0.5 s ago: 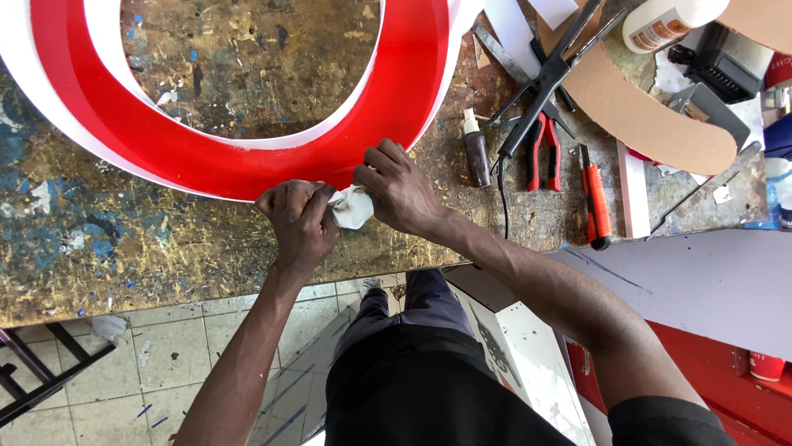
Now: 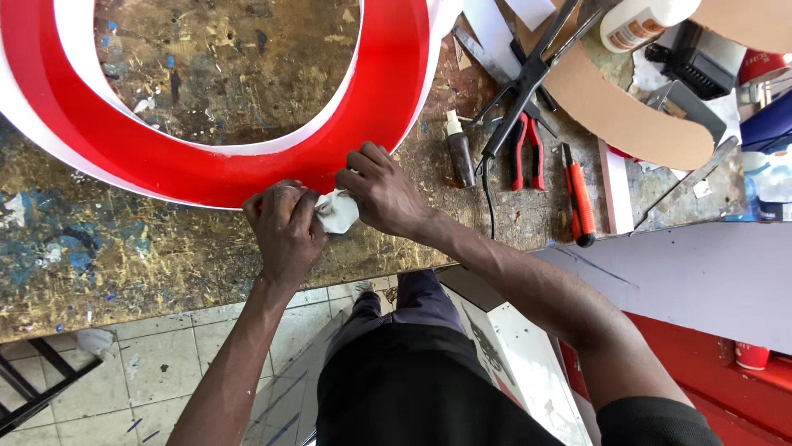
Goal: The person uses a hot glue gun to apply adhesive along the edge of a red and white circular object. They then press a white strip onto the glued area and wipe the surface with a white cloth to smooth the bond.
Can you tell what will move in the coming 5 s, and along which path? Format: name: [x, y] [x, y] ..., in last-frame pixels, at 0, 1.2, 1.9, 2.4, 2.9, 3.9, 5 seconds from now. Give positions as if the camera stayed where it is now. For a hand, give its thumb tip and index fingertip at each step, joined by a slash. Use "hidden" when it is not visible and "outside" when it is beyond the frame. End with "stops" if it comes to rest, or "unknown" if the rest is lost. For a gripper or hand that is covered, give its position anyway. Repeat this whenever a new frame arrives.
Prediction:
left hand: [307, 205]/[317, 197] [309, 208]/[320, 200] [323, 213]/[321, 194] [330, 219]/[320, 200] [346, 206]/[317, 197] [346, 197]/[321, 199] [350, 194]/[312, 203]
right hand: [344, 182]/[340, 186] [345, 183]/[345, 187] [345, 183]/[344, 188] [347, 184]/[346, 190] [348, 186]/[346, 191] [344, 186]/[347, 190] [344, 183]/[316, 163]

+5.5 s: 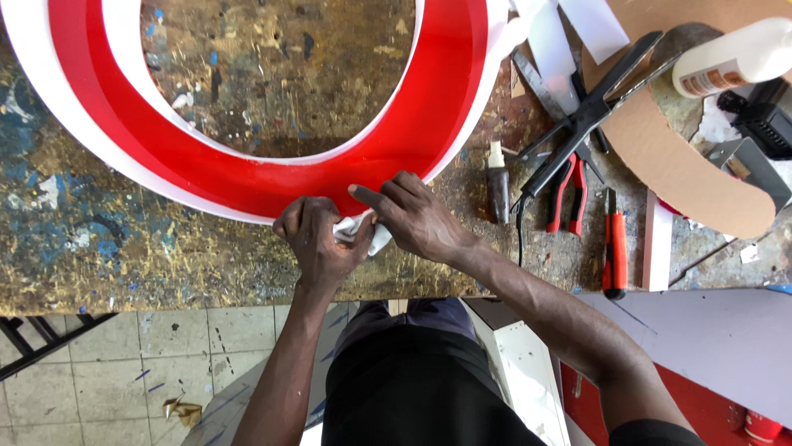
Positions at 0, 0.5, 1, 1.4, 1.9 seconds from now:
crumpled white cloth: [361, 232] [361, 232] [377, 223] stops
small white glue bottle with thin nozzle: [512, 35] [512, 35] [525, 36] [548, 50] [440, 189]
right hand: [374, 211]/[351, 191] [378, 231]/[358, 199] [522, 67]/[548, 4] [545, 39]/[565, 5] [430, 198]/[427, 174]

